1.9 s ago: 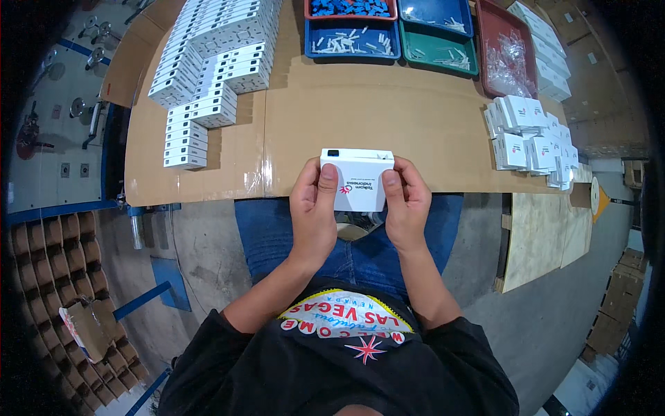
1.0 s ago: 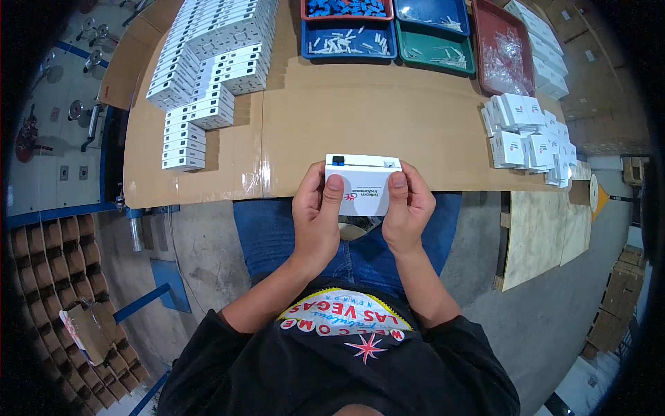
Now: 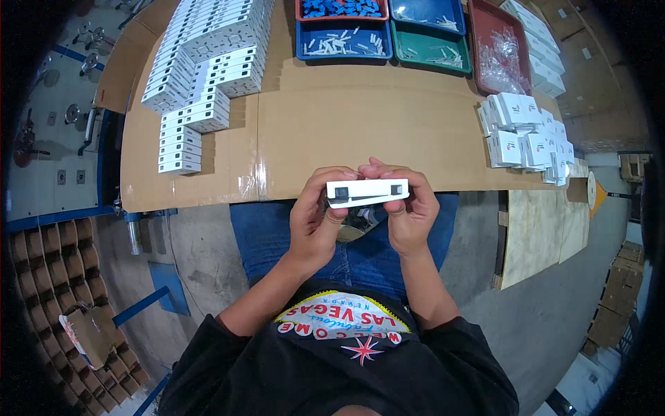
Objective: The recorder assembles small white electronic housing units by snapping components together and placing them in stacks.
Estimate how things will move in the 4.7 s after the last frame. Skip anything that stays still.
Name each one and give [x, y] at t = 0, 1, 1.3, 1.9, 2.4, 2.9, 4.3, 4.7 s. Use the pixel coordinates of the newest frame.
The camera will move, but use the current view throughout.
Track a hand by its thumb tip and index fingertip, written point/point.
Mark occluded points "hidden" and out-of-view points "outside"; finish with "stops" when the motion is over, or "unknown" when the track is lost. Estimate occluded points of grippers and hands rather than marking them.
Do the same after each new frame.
white plastic electronic housing: [367, 192] [354, 194] [353, 196] [356, 184] [360, 197] [350, 201] [340, 198] [347, 195]
left hand: [346, 206]/[348, 177] [326, 171]/[336, 170] [325, 166]/[333, 167] [354, 200]/[350, 165] [356, 215]/[358, 182] [356, 216]/[354, 187] [305, 205]/[317, 174] [344, 218]/[324, 165]
right hand: [386, 208]/[383, 174] [367, 177]/[370, 169] [371, 169]/[366, 171] [365, 186]/[371, 150] [376, 204]/[369, 174] [372, 215]/[363, 180] [365, 223]/[372, 174] [371, 207]/[372, 181]

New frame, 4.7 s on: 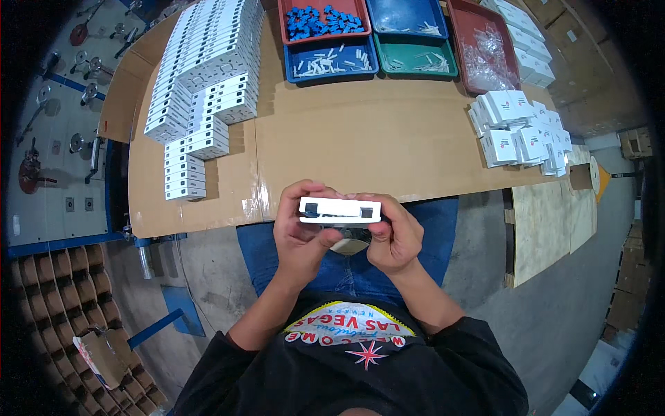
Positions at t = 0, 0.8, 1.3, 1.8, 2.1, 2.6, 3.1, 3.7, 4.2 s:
white plastic electronic housing: [340, 211] [340, 233] [343, 238] [344, 207] [349, 202] [331, 180] [342, 149] [186, 123] [183, 127]
left hand: [337, 234]/[317, 185] [358, 252]/[327, 220] [357, 255]/[331, 225] [333, 215]/[335, 193] [336, 200]/[339, 187] [320, 190]/[322, 165] [342, 203]/[354, 210] [369, 214]/[377, 219] [372, 225]/[377, 221]
right hand: [363, 221]/[362, 196] [360, 249]/[356, 214] [360, 259]/[360, 220] [371, 205]/[355, 185] [371, 184]/[364, 180] [340, 193]/[349, 159] [352, 152]/[346, 145] [186, 136]/[191, 120] [185, 136]/[188, 123]

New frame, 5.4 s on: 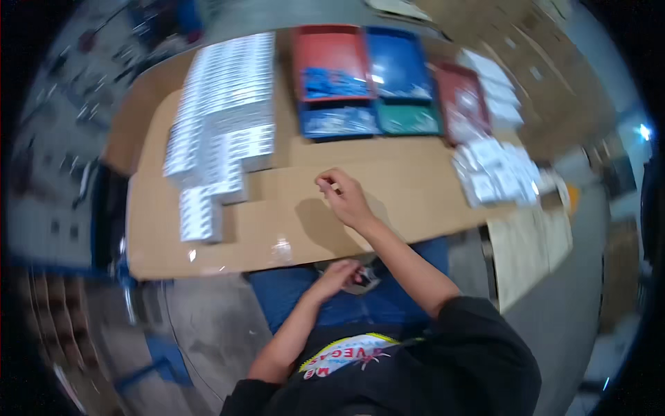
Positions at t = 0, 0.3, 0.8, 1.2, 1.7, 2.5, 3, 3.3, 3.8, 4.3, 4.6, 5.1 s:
white plastic electronic housing: [481, 188] [481, 188] [481, 188] [488, 196] [495, 199] [402, 224] [408, 237] [410, 242] [398, 240] [385, 241] [388, 246] [383, 248]
left hand: [355, 264]/[363, 271] [364, 267]/[368, 278] [358, 262]/[360, 273] [356, 261]/[358, 273] [383, 253]/[387, 256] [404, 226]/[391, 195] [407, 270]/[398, 209] [405, 265]/[407, 216] [382, 258]/[389, 207] [384, 272]/[380, 210] [374, 271]/[384, 212] [366, 270]/[378, 220]
right hand: [332, 179]/[331, 178] [426, 212]/[423, 215] [477, 212]/[490, 200] [478, 211]/[488, 201] [482, 217]/[493, 206] [415, 240]/[419, 209] [406, 258]/[410, 209] [411, 256]/[415, 209] [395, 277]/[405, 208] [378, 267]/[389, 219] [380, 269]/[395, 218] [372, 277]/[390, 224]

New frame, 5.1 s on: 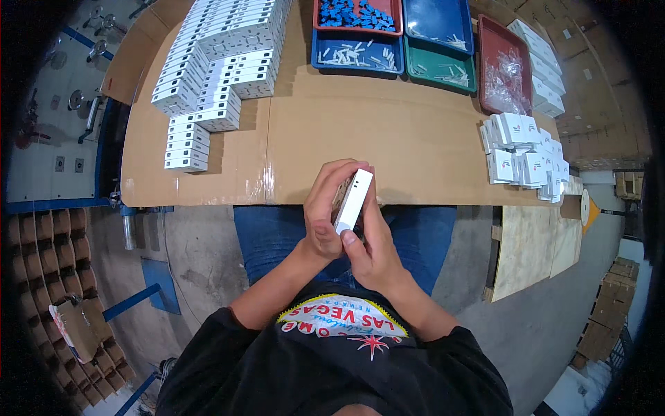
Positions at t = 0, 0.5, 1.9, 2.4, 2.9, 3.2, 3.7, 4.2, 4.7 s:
white plastic electronic housing: [352, 202] [348, 213] [344, 196] [349, 197] [335, 196] [338, 209] [331, 225] [335, 237] [330, 230]
left hand: [317, 228]/[356, 165] [308, 234]/[354, 175] [326, 209]/[345, 165] [331, 194]/[350, 173] [307, 190]/[323, 152] [322, 233]/[339, 162] [334, 263]/[343, 187] [356, 253]/[345, 203] [352, 261]/[335, 196]
right hand: [339, 234]/[372, 172] [338, 243]/[370, 181] [336, 226]/[341, 185] [341, 223]/[348, 185] [345, 206]/[359, 159] [344, 203]/[350, 164] [343, 205]/[345, 173] [347, 216]/[341, 183] [341, 222]/[338, 173]

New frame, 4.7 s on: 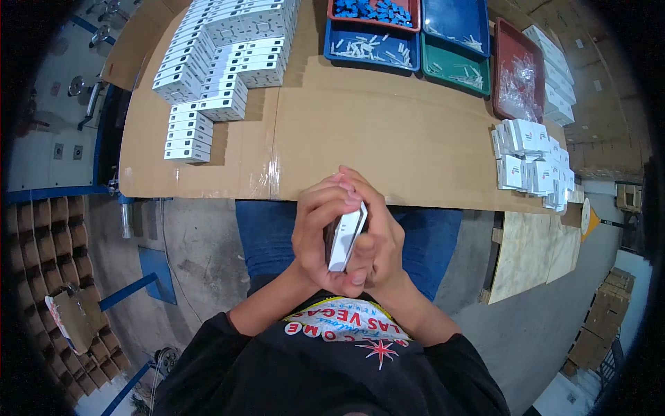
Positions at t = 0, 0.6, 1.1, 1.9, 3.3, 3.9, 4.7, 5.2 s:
white plastic electronic housing: [346, 237] [349, 195] [354, 186] [354, 213] [347, 238] [362, 197] [348, 228] [349, 234]
left hand: [367, 271]/[353, 201] [334, 178]/[361, 148] [363, 218]/[354, 150] [351, 230]/[361, 169] [345, 255]/[350, 191] [322, 159]/[358, 155] [337, 265]/[357, 191] [334, 275]/[352, 196]
right hand: [359, 231]/[355, 176] [343, 236]/[379, 162] [364, 203]/[376, 156] [363, 197]/[367, 172] [361, 216]/[354, 181] [343, 248]/[356, 165] [365, 206]/[351, 179] [368, 212]/[352, 179]

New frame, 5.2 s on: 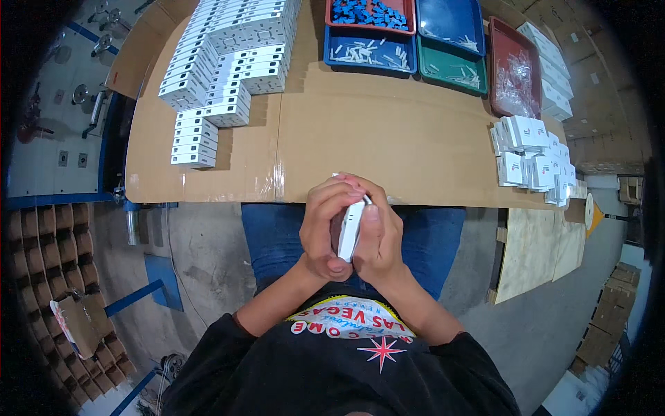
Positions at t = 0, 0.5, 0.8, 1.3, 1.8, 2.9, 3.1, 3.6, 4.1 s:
white plastic electronic housing: [351, 229] [352, 194] [346, 193] [349, 193] [345, 208] [359, 211] [355, 214] [354, 214] [348, 197]
left hand: [338, 267]/[354, 193] [318, 188]/[333, 145] [349, 190]/[351, 146] [322, 210]/[347, 146] [304, 230]/[346, 166] [342, 192]/[376, 198] [344, 195]/[373, 197] [342, 196]/[372, 196] [329, 193]/[358, 182]
right hand: [369, 207]/[353, 178] [345, 239]/[376, 159] [348, 227]/[374, 161] [338, 224]/[357, 169] [335, 240]/[360, 177] [343, 255]/[352, 177] [349, 251]/[348, 179] [351, 243]/[345, 182] [342, 242]/[354, 176]

